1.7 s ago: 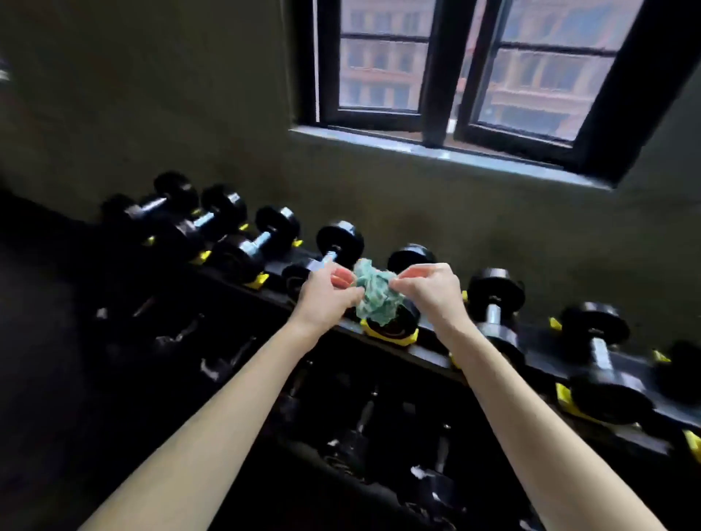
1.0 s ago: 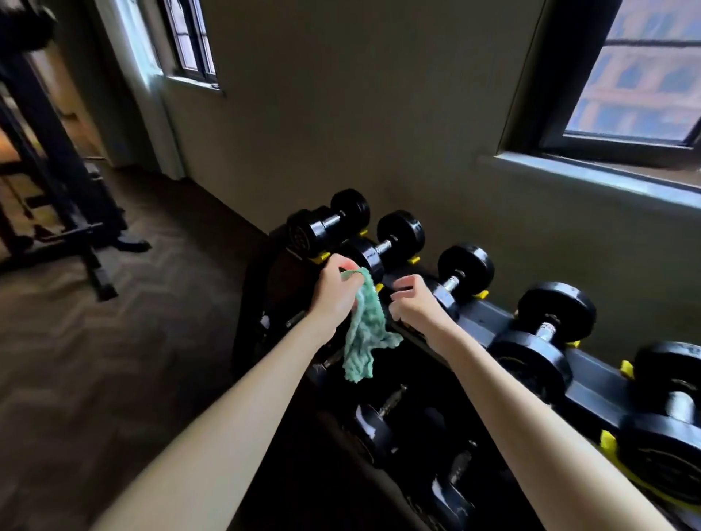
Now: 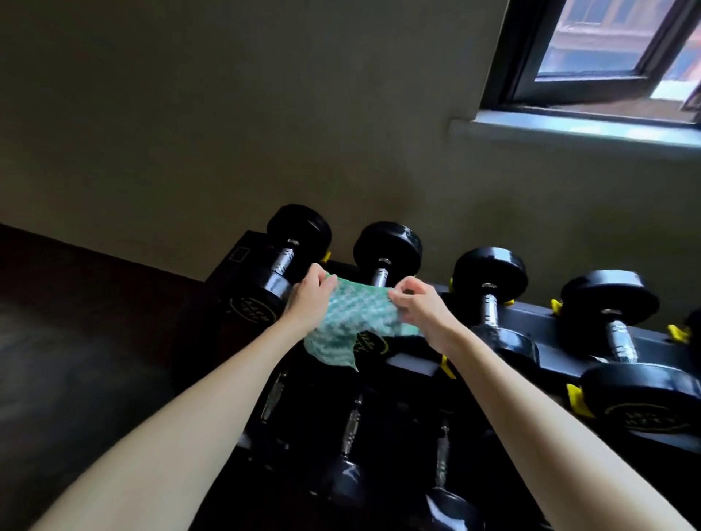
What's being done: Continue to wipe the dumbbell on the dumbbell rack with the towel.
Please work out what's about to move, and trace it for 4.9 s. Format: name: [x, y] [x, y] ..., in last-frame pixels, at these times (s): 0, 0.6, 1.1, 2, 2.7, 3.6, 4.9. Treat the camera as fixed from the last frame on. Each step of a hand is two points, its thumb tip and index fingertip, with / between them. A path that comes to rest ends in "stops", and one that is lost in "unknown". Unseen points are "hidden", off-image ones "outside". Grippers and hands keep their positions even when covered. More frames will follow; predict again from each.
green and white striped towel: [350, 317] [356, 299] [379, 319] [391, 361] [490, 349] [562, 418] [382, 251]
left hand: [333, 273]/[323, 286] [331, 264]/[328, 243] [393, 297]/[383, 304] [407, 340]/[393, 352] [467, 325]/[451, 315] [570, 394]/[545, 407] [361, 232]/[359, 237]
right hand: [389, 297]/[400, 302] [398, 277]/[417, 275] [404, 307]/[399, 309] [394, 356]/[390, 351] [537, 326]/[532, 330] [567, 392]/[565, 399] [373, 215]/[374, 227]

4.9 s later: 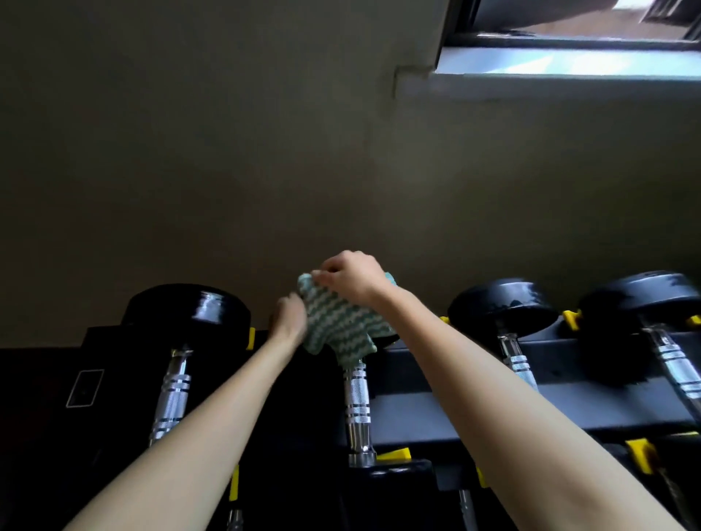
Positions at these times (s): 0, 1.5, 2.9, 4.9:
green and white striped towel: [342, 317] [188, 321] [185, 350] hidden
left hand: [298, 291]/[295, 291] [129, 289]/[149, 295] [142, 342]/[131, 360] unknown
right hand: [314, 270]/[321, 288] [150, 286]/[156, 276] [203, 351]/[213, 361] unknown

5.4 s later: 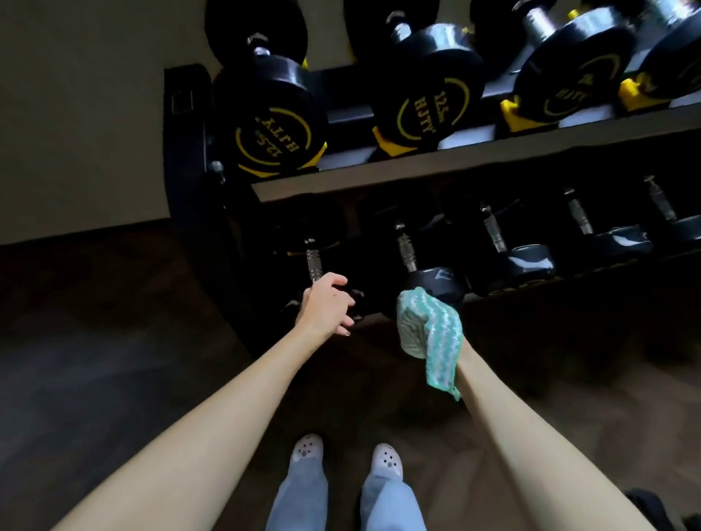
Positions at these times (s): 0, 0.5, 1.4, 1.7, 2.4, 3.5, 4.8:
green and white striped towel: hidden [409, 328] [364, 318] [366, 313] [340, 298] [294, 308] [369, 372]
left hand: [340, 297]/[342, 281] [377, 333]/[373, 336] [286, 297]/[284, 287] [280, 295]/[283, 289] [258, 311]/[266, 307] [243, 335]/[252, 328] [308, 324]/[319, 323]

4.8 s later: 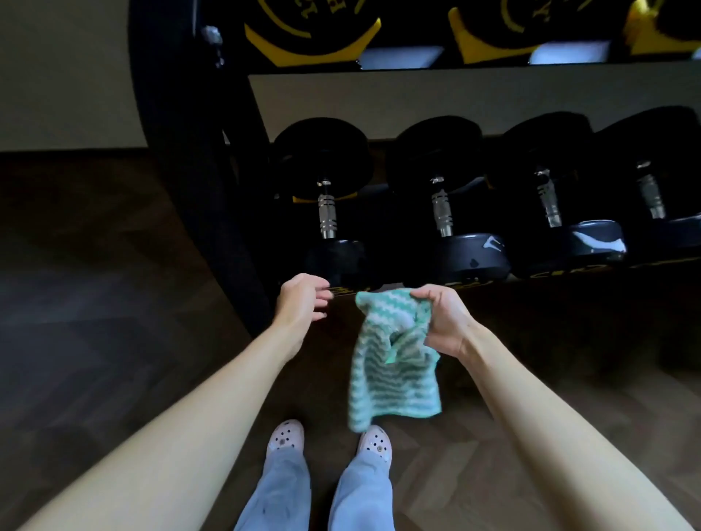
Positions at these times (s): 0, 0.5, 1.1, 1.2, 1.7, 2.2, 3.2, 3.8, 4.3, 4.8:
green and white striped towel: [392, 355] [394, 297] [398, 303] [396, 311] [401, 314] [391, 253] [345, 228] [325, 183] [322, 195] [323, 212]
left hand: [318, 285]/[332, 285] [358, 271]/[362, 269] [364, 286]/[356, 304] [371, 307]/[358, 304] [336, 293]/[352, 280] [315, 263]/[330, 250] [341, 222]/[335, 228] [291, 182]/[298, 177] [316, 181]/[322, 185] [323, 200]/[320, 204]
right hand: [409, 297]/[381, 304] [442, 296]/[402, 265] [421, 288]/[428, 297] [406, 311]/[417, 289] [413, 306]/[409, 301] [396, 251]/[390, 243] [380, 207]/[371, 195] [363, 179]/[351, 172] [335, 187]/[331, 190] [341, 213]/[339, 207]

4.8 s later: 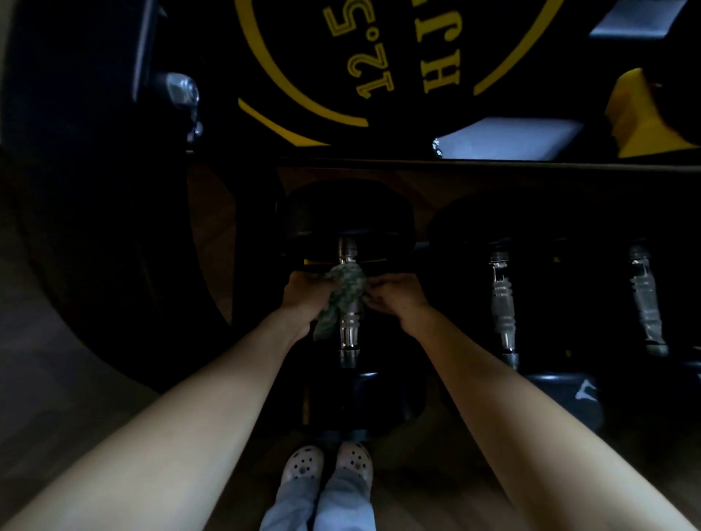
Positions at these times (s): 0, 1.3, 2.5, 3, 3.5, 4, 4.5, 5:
green and white striped towel: [344, 293] [357, 352] [416, 370] [418, 338] [358, 272] [339, 259] [351, 326] [357, 363]
left hand: [345, 278]/[341, 284] [345, 342]/[345, 347] [416, 339]/[424, 330] [394, 313]/[376, 281] [315, 273]/[327, 266] [292, 260]/[305, 251] [325, 317]/[333, 312] [320, 368]/[330, 369]
right hand: [367, 293]/[365, 290] [388, 351]/[387, 350] [458, 356]/[428, 350] [437, 322]/[447, 313] [375, 282]/[378, 261] [369, 269]/[360, 250] [371, 332]/[361, 315] [384, 372]/[367, 349]

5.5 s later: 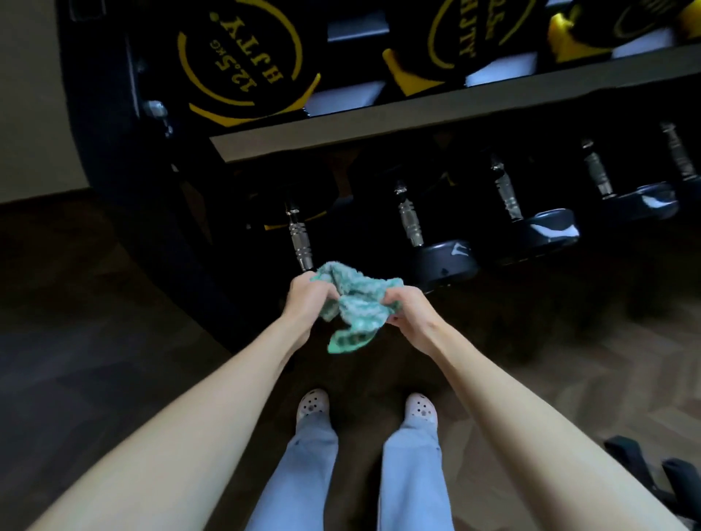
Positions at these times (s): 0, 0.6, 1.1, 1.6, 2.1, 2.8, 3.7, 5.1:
green and white striped towel: [357, 302] [563, 230] [482, 237] [484, 251] [448, 242] [411, 277] [492, 298] [448, 226]
left hand: [340, 296]/[335, 289] [501, 217]/[486, 201] [391, 239]/[390, 240] [388, 236]/[388, 244] [380, 237]/[377, 238] [367, 271]/[363, 271] [421, 244]/[424, 244] [427, 221]/[414, 220]
right hand: [379, 306]/[365, 301] [566, 244]/[560, 225] [497, 259]/[488, 233] [478, 256]/[473, 251] [448, 258]/[447, 229] [414, 315]/[397, 307] [499, 298]/[488, 295] [463, 227]/[458, 219]

